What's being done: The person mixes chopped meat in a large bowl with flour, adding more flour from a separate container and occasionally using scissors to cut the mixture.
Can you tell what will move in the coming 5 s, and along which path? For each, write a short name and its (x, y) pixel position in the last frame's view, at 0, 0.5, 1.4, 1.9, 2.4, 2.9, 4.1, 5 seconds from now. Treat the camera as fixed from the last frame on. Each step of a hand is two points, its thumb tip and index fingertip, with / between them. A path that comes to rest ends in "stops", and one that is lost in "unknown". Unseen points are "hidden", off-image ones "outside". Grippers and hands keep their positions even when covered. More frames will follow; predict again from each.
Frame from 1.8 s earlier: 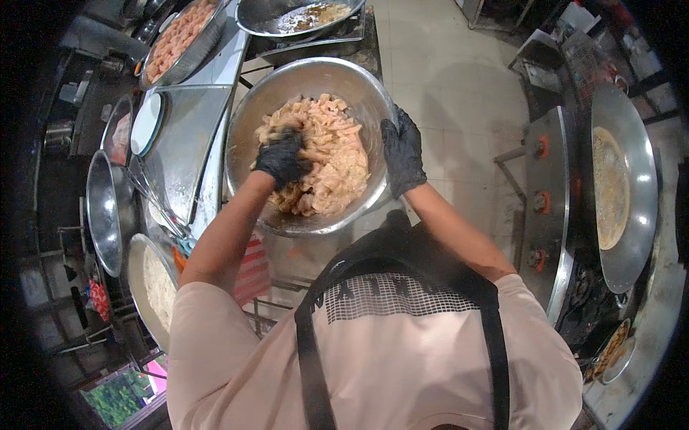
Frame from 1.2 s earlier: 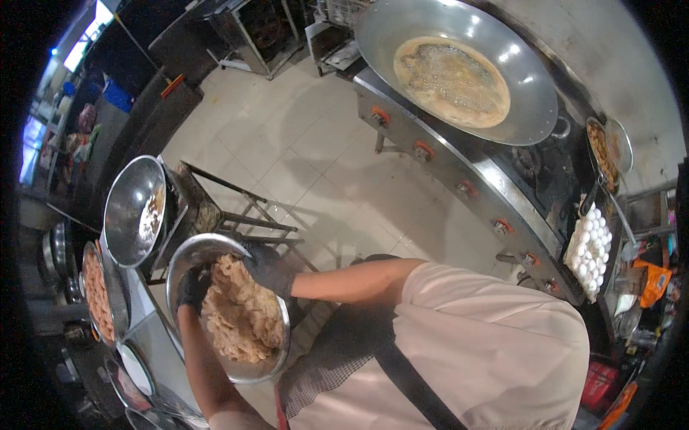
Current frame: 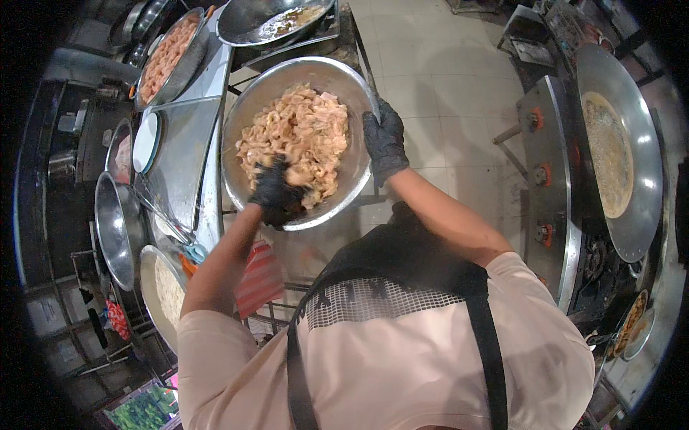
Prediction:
large steel mixing bowl: (300, 143) (329, 149) stops
chopped raw meat mixture: (295, 145) (330, 136) (351, 159) stops
wire mesh skimmer: (637, 334) (637, 334) (638, 340) (636, 336) (635, 366) (617, 385) hidden (639, 168)
left hand: (301, 191)/(290, 156) (313, 136)/(305, 122) (337, 142)/(326, 108) (385, 141)/(377, 107) (394, 131)/(388, 102) (393, 127)/(388, 102) (304, 144)/(300, 127) (269, 204)/(266, 182)
right hand: (368, 114)/(371, 98) (376, 122)/(387, 101) (616, 337)/(613, 347) (616, 330)/(619, 343) (611, 356)/(614, 356) (604, 362)/(602, 367) (632, 339)/(635, 335) (631, 224)/(630, 214)

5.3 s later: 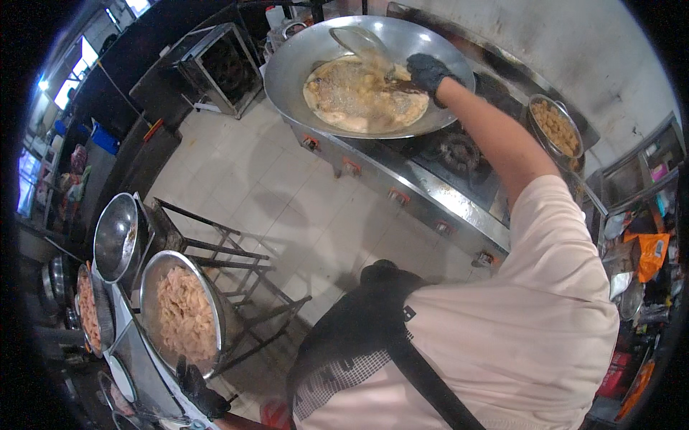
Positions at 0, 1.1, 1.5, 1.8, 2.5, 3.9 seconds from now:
wire mesh skimmer: (364, 49) (377, 75) (378, 46) (371, 59) (520, 37) (545, 121)
left hand: (188, 374)/(183, 361) (194, 373)/(185, 363) (195, 377)/(188, 367) (182, 378)/(175, 368) (177, 298)/(174, 287) (198, 339)/(189, 332)
right hand: (410, 74)/(409, 65) (426, 91)/(424, 89) (436, 67)/(429, 62) (429, 83)/(424, 76) (531, 82)/(525, 78) (509, 117)/(514, 111)

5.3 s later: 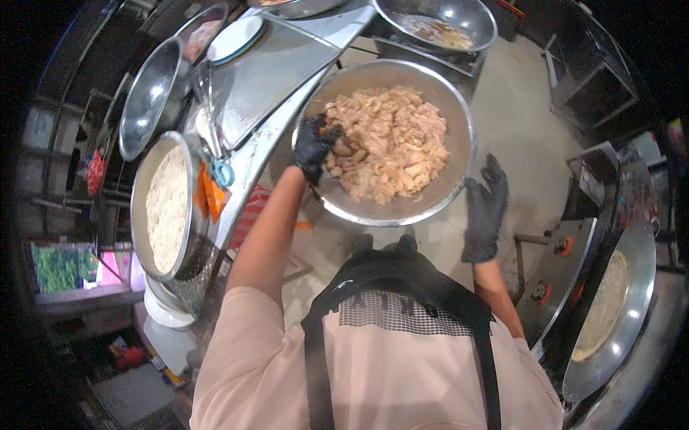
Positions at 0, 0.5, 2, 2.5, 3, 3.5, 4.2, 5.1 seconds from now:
chopped raw meat mixture: (384, 143) (401, 149) (397, 152) (396, 150) (400, 153) (393, 147) (391, 153) (391, 153)
left hand: (336, 128)/(328, 117) (409, 114)/(397, 112) (403, 119)/(389, 115) (383, 168)/(394, 133) (386, 130)/(386, 117) (377, 185)/(398, 166) (318, 152)/(318, 126) (189, 199)/(182, 183)
right hand: (470, 184)/(491, 162) (461, 163)/(475, 141) (464, 162)/(477, 142) stops

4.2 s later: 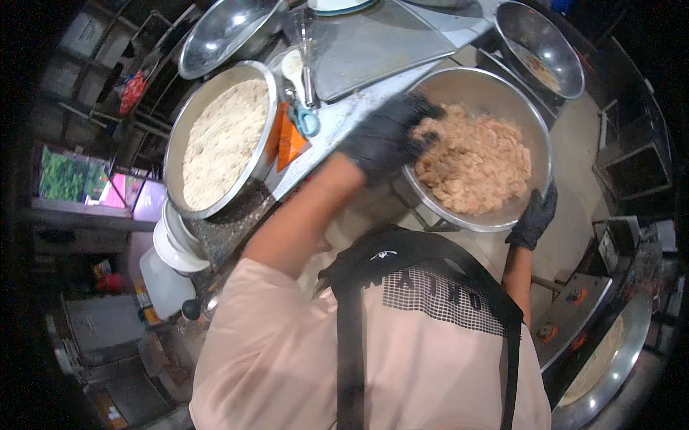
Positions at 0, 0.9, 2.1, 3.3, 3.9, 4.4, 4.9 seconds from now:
chopped raw meat mixture: (474, 161) (474, 161) (474, 161) (478, 165) (467, 159) (470, 156) (468, 149)
left hand: (424, 137)/(431, 112) (240, 145)/(233, 126) (355, 60)/(361, 53) (490, 146)/(485, 142) (484, 168)/(492, 139) (460, 132)/(474, 112) (490, 199)/(507, 164)

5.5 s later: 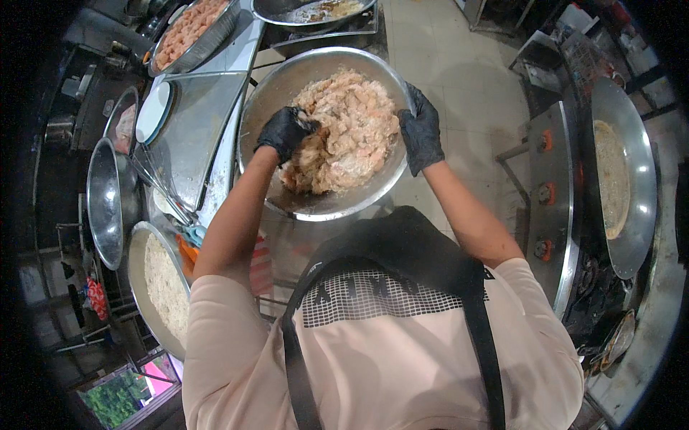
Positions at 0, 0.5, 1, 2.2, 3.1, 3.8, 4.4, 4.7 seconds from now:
left hand: (311, 130)/(306, 115) (361, 172)/(368, 138) (168, 279)/(157, 268) (168, 259)/(167, 252) (261, 112)/(266, 103) (315, 105)/(307, 86) (346, 183)/(350, 139) (321, 134)/(310, 99)

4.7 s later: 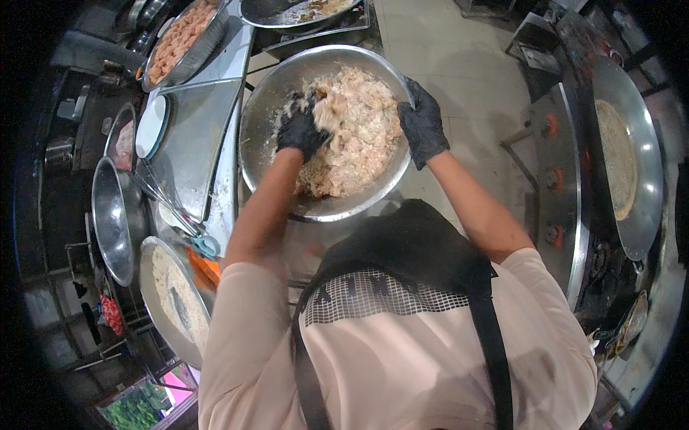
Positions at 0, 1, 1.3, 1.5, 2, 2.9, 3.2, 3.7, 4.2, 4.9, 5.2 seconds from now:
chopped raw meat mixture: (342, 131) (353, 141) (349, 138) (346, 141) (342, 127) (342, 129) stops
left hand: (326, 132)/(313, 98) (347, 109)/(354, 107) (346, 187)/(348, 147) (308, 154)/(315, 118) (379, 135)/(350, 98) (304, 141)/(300, 126) (196, 219)/(190, 211) (202, 272)/(184, 263) (182, 276)/(184, 271) (248, 125)/(250, 108) (272, 65)/(278, 56)

